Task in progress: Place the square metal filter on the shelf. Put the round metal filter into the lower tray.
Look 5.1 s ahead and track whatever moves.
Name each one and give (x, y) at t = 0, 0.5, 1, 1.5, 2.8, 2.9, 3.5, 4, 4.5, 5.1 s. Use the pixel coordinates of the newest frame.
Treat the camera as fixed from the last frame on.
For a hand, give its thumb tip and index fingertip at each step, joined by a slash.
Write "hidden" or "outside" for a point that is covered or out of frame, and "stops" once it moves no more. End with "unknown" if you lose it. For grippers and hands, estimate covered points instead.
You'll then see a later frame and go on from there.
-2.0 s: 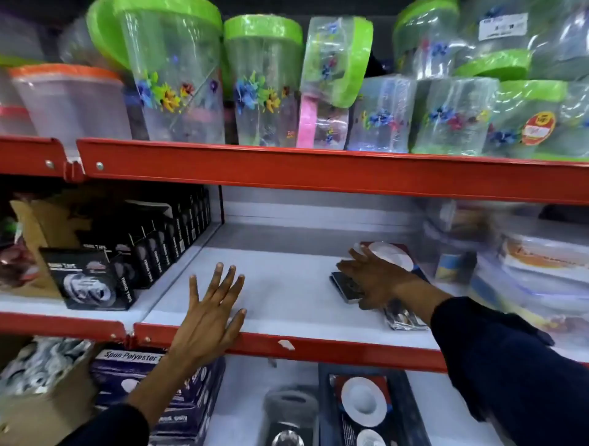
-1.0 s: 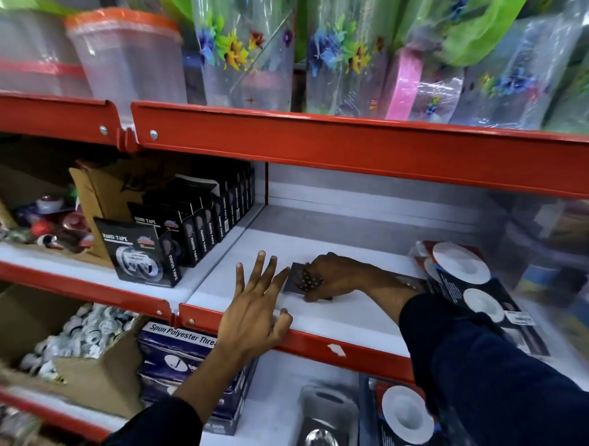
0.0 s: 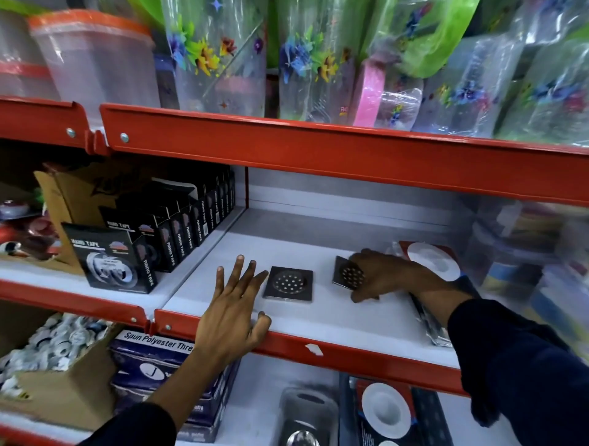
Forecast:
square metal drain filter: (353, 275) (286, 279) (286, 282) (303, 288) (303, 288) (303, 288) (286, 283) (299, 273) (303, 439) outside
packaged white filter set: (442, 285) (442, 285) (442, 285) (457, 294) (408, 301) stops
left hand: (264, 313)/(263, 271) (264, 313)/(262, 271) (263, 314)/(260, 272) (307, 318)/(301, 278) (380, 298)/(359, 274) (364, 291)/(347, 262) (265, 306)/(260, 264) (261, 311)/(258, 265) (264, 314)/(257, 269) (265, 312)/(257, 270)
right hand: (351, 302)/(352, 275) (291, 299)/(297, 281) (290, 303)/(295, 280) (382, 285)/(403, 249) (443, 324)/(453, 301) (437, 313)/(447, 285) (282, 298)/(294, 259) (292, 297)/(306, 245) outside/(304, 396) outside/(309, 425)

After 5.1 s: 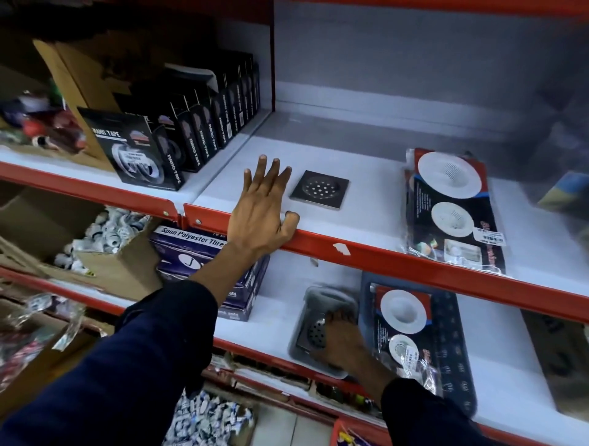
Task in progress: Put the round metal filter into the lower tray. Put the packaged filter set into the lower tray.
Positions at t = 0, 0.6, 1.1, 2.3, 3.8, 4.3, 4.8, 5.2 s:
square metal drain filter: (319, 189) (319, 189) (316, 187) (320, 331) (338, 341) stops
packaged white filter set: (453, 211) (453, 211) (453, 211) (453, 211) (467, 204) (493, 303) (437, 390) (427, 356)
left hand: (293, 210)/(285, 169) (296, 209)/(284, 166) (290, 210)/(281, 164) (291, 212)/(284, 171) (430, 216)/(415, 198) (420, 328)/(422, 313) (387, 410)/(385, 396) (387, 360)/(386, 351)
right hand: (309, 349)/(330, 316) (325, 256)/(321, 230) (304, 201)/(323, 168) (311, 347)/(329, 311) (509, 218)/(522, 209) (552, 369)/(541, 338) (478, 443)/(475, 422) (456, 382)/(461, 370)

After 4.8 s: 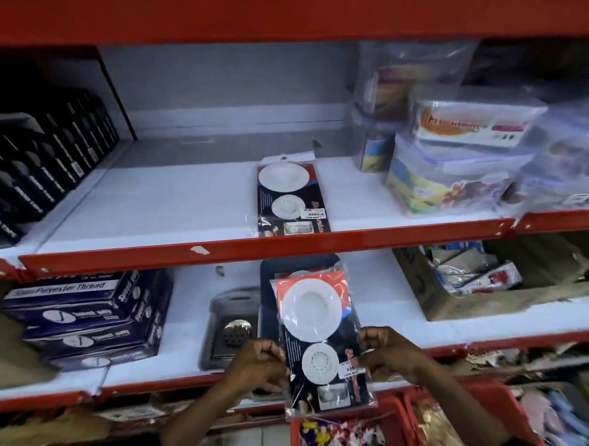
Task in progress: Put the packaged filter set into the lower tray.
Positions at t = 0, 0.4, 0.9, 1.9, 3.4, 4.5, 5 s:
packaged white filter set: (318, 340) (311, 317) (304, 313) (304, 313) hidden hidden hidden
packaged white filter set: (289, 199) (289, 199) (289, 199) (298, 169) (314, 319) (307, 310) (306, 311)
left hand: (284, 375)/(280, 365) (284, 334)/(282, 327) (276, 249)/(281, 246) (267, 206)/(260, 181) (298, 318)/(275, 304) (274, 304)/(274, 297) (217, 374)/(224, 365)
right hand: (354, 368)/(355, 353) (338, 328)/(344, 317) (352, 241)/(338, 238) (342, 195)/(336, 183) (342, 320)/(347, 327) (326, 299)/(330, 292) (247, 358)/(244, 344)

